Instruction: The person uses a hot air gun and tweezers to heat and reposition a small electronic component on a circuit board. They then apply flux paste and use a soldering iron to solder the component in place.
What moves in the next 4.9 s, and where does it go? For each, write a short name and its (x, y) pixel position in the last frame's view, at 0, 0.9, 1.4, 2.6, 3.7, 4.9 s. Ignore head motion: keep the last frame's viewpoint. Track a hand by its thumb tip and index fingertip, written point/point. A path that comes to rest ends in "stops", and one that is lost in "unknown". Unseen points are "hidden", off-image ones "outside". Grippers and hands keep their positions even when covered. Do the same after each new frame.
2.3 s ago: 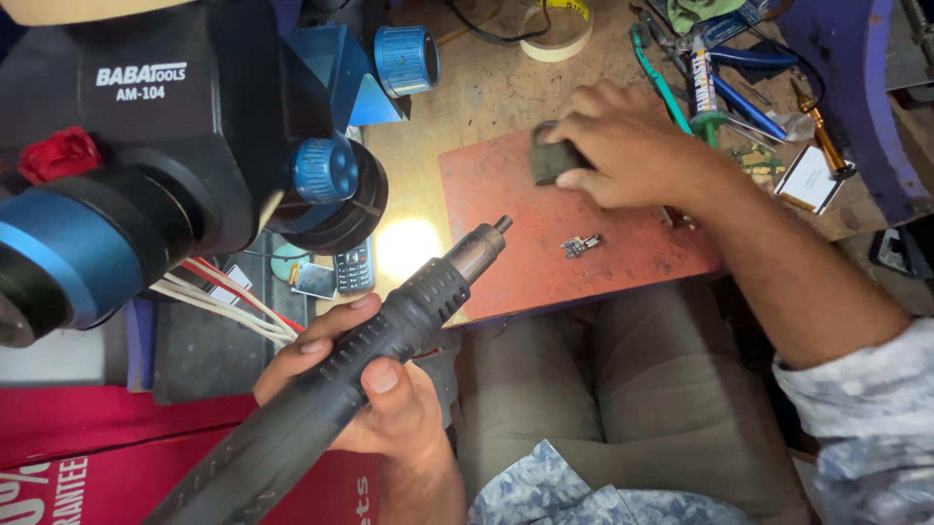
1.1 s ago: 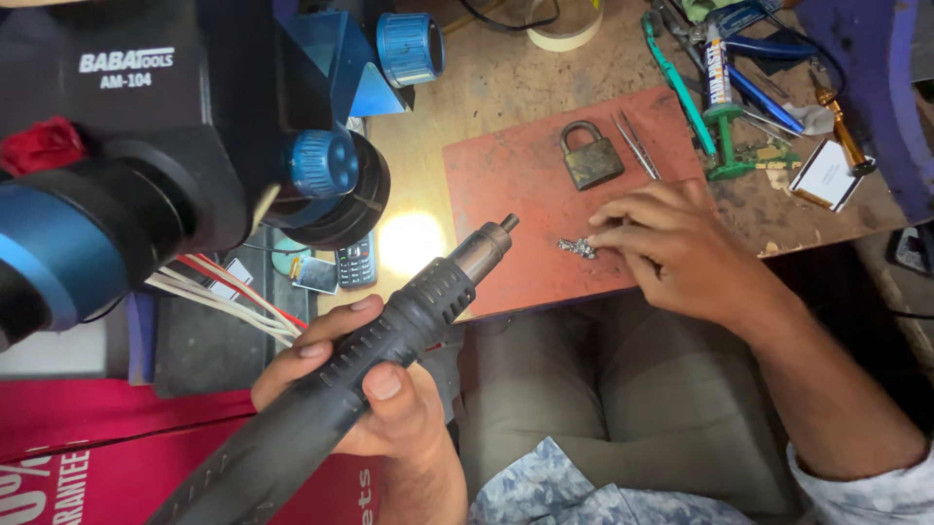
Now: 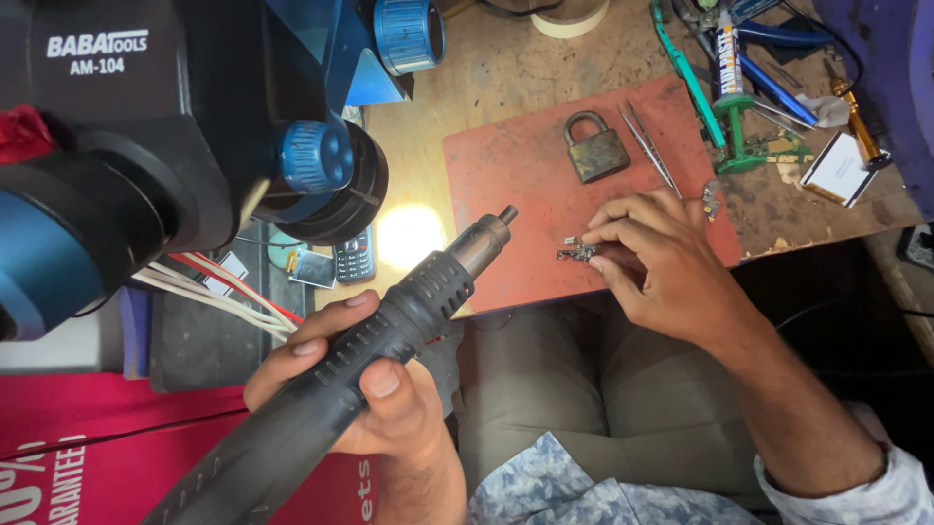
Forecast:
black hot air gun: (344, 372) (348, 369) (350, 370) (352, 367) (365, 367) (370, 366)
small circuit board: (578, 254) (595, 248) (600, 253) (609, 259) stops
tiny metal electronic component: (571, 241) (571, 241) (571, 241) (571, 241) (652, 223) (650, 226)
steel tweezers: (651, 147) (651, 147) (651, 147) (651, 147) (651, 147) (720, 148)
left hand: (377, 365)/(310, 349) (380, 360)/(308, 344) (379, 362)/(308, 346) (376, 366)/(305, 350) (392, 367)/(315, 350) (398, 365)/(325, 349)
right hand: (596, 270)/(592, 247) (625, 263)/(611, 232) (593, 277)/(615, 247) (642, 217)/(630, 198) (670, 240)/(666, 222) (734, 150)/(752, 144)

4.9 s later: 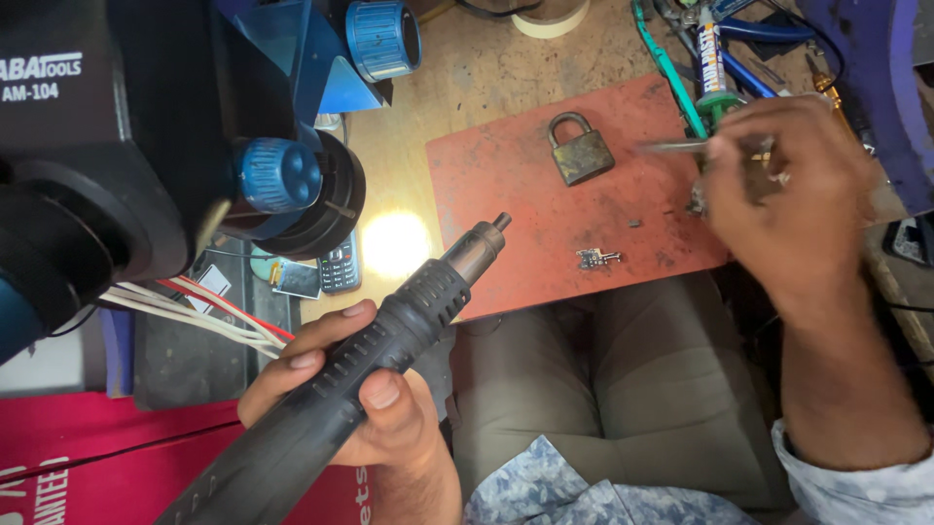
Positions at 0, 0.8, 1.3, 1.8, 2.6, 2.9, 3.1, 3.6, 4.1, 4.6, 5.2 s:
black hot air gun: (346, 378) (350, 378) (352, 376) (353, 378) (352, 378) (353, 378) (353, 377) (353, 377) (353, 377) (364, 377) (467, 348)
tiny metal electronic component: (635, 223) (635, 223) (620, 246) (609, 258) stops
steel tweezers: (698, 146) (719, 181) (696, 207) (679, 234) (674, 234) (678, 232) (677, 234) (675, 234) (674, 236) (714, 231) (758, 210)
left hand: (372, 377)/(301, 361) (376, 378)/(305, 361) (378, 374)/(306, 358) (378, 378)/(305, 361) (378, 378)/(305, 364) (378, 376)/(305, 362) (378, 376)/(305, 362) (381, 376)/(308, 362) (380, 376)/(308, 362) (394, 380)/(316, 361) (588, 303)/(520, 271)
right hand: (717, 145)/(735, 138) (700, 200)/(709, 171) (676, 229)/(683, 199) (662, 250)/(663, 229) (658, 251)/(662, 228) (660, 250)/(664, 227) (658, 250)/(664, 228) (657, 251)/(660, 224) (656, 252)/(660, 228) (684, 245)/(690, 219) (717, 221)/(744, 209)

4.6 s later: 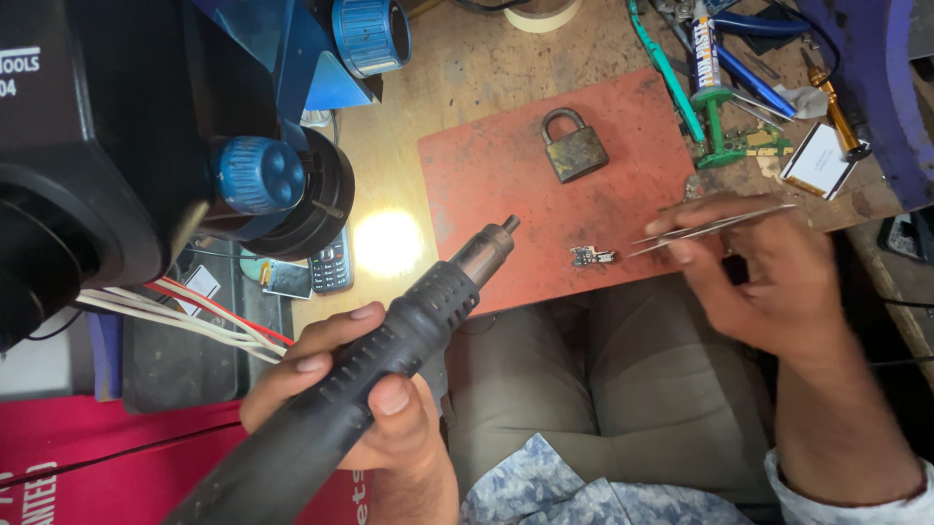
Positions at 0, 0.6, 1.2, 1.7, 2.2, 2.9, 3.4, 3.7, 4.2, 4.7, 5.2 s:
black hot air gun: (355, 379) (461, 348) (541, 239) (548, 243) (544, 246) (545, 248) (545, 249) (547, 251) (544, 251) (547, 251) (551, 253)
steel tweezers: (711, 227) (756, 213) (747, 222) (745, 223) (725, 239) (723, 238) (725, 239) stops
left hand: (385, 382)/(307, 363) (583, 301)/(514, 269) (633, 257)/(601, 230) (642, 257)/(610, 241) (637, 255)/(606, 243) (634, 261)/(605, 227) (630, 265)/(601, 223) (633, 267)/(603, 225) (621, 275)/(592, 224) stops
right hand: (681, 241)/(687, 214) (714, 216)/(741, 204) (706, 225)/(728, 220) (703, 229)/(723, 222) (681, 248)/(702, 231) (675, 252)/(695, 233) (677, 253)/(700, 231) (681, 247)/(704, 229) stops

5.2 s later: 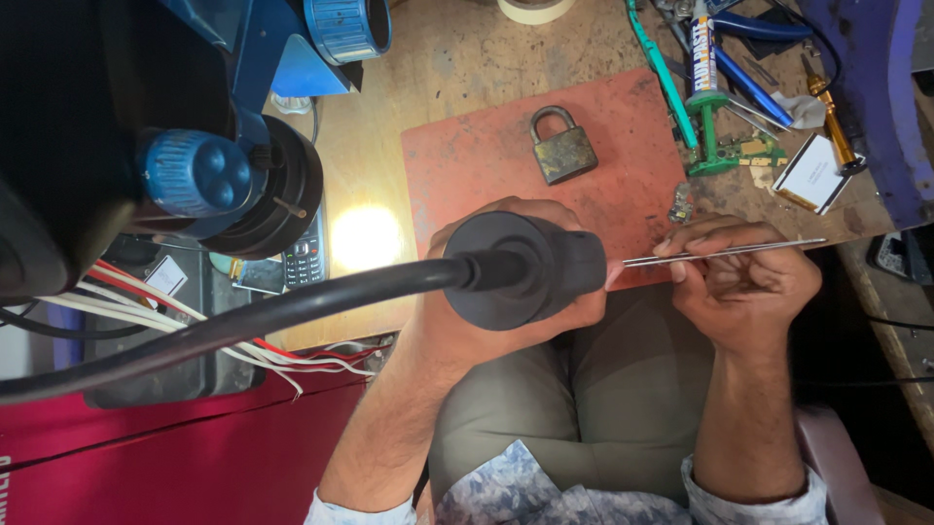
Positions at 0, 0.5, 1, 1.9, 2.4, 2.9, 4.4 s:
black hot air gun: (525, 270) (527, 273) (497, 276) (505, 284) (508, 286) (403, 397) (342, 416)
steel tweezers: (722, 252) (724, 253) (703, 258) (705, 258) (705, 258) (695, 260) (631, 117)
left hand: (602, 300)/(570, 242) (605, 297)/(572, 244) (598, 277)/(556, 228) (601, 286)/(564, 232) (601, 288)/(559, 237) (493, 360)/(408, 327) (321, 484)/(260, 453)
right hand: (675, 260)/(701, 241) (674, 259)/(700, 243) (662, 265)/(682, 248) (660, 267)/(679, 247) (660, 265)/(677, 247) (661, 268)/(680, 251) (590, 184)/(560, 154)

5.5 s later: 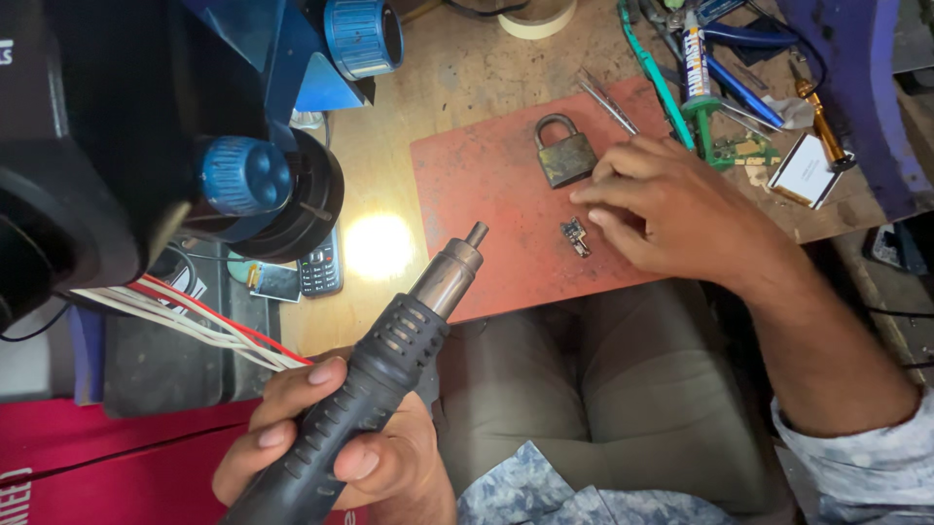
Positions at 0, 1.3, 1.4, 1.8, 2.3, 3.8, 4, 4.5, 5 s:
black hot air gun: (360, 391) (363, 394) (365, 392) (366, 391) (376, 389) (440, 360) (450, 359) stops
flux paste syringe with green plunger: (696, 70) (696, 70) (696, 70) (696, 70) (738, 76) (691, 205) stops
left hand: (337, 443)/(283, 424) (340, 443)/(284, 429) (345, 440)/(287, 423) (342, 433)/(280, 429) (351, 429)/(295, 428) (533, 323)/(462, 297) (539, 322)/(476, 297) stops
right hand: (594, 220)/(578, 202) (695, 123)/(690, 99) (662, 140)/(667, 121) (766, 124)/(715, 71) (736, 103)/(730, 46) (846, 181)/(705, 244) (838, 184)/(700, 245) stops

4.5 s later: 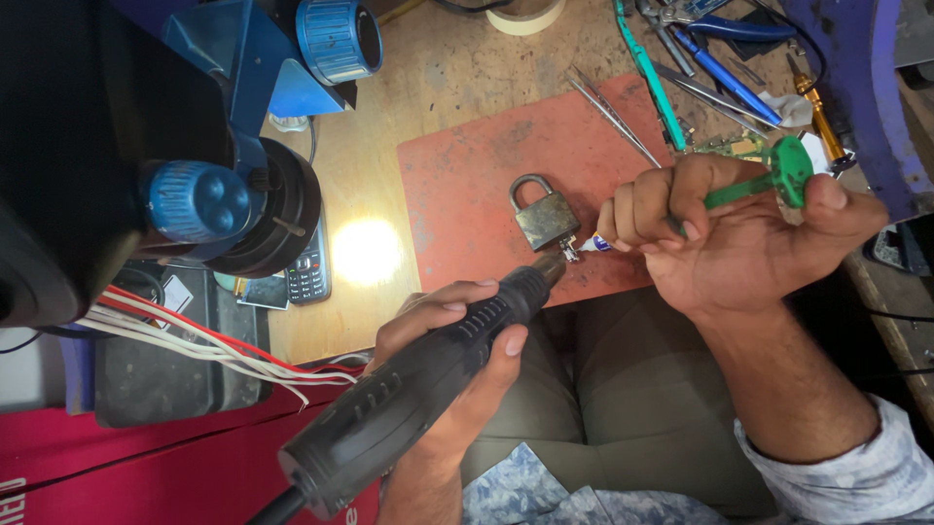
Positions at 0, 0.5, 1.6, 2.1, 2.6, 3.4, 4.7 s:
black hot air gun: (428, 372) (428, 373) (387, 395) (381, 394) (383, 397) (391, 395) (394, 381)
flux paste syringe with green plunger: (679, 209) (679, 213) (652, 33) stops
black soldering iron: hidden hidden hidden hidden hidden (707, 266) (737, 243)
left hand: (523, 328)/(454, 305) (521, 330)/(455, 305) (450, 367)/(362, 359) (444, 368)/(355, 360) (445, 365)/(357, 359) (460, 361)/(378, 350) (462, 342)/(387, 334)

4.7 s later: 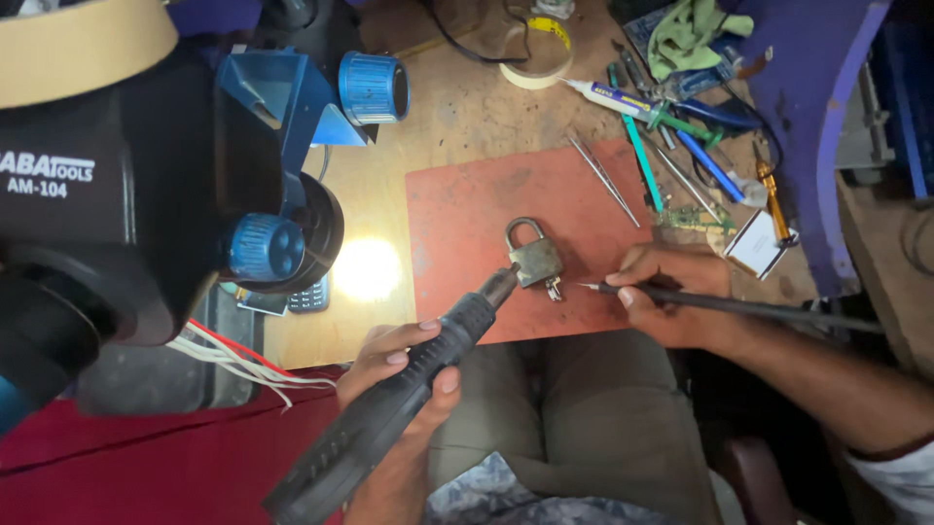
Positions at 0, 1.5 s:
black hot air gun: (397, 397) (431, 389)
black soldering iron: (693, 300) (671, 308)
left hand: (457, 367)/(394, 356) (498, 363)/(444, 346)

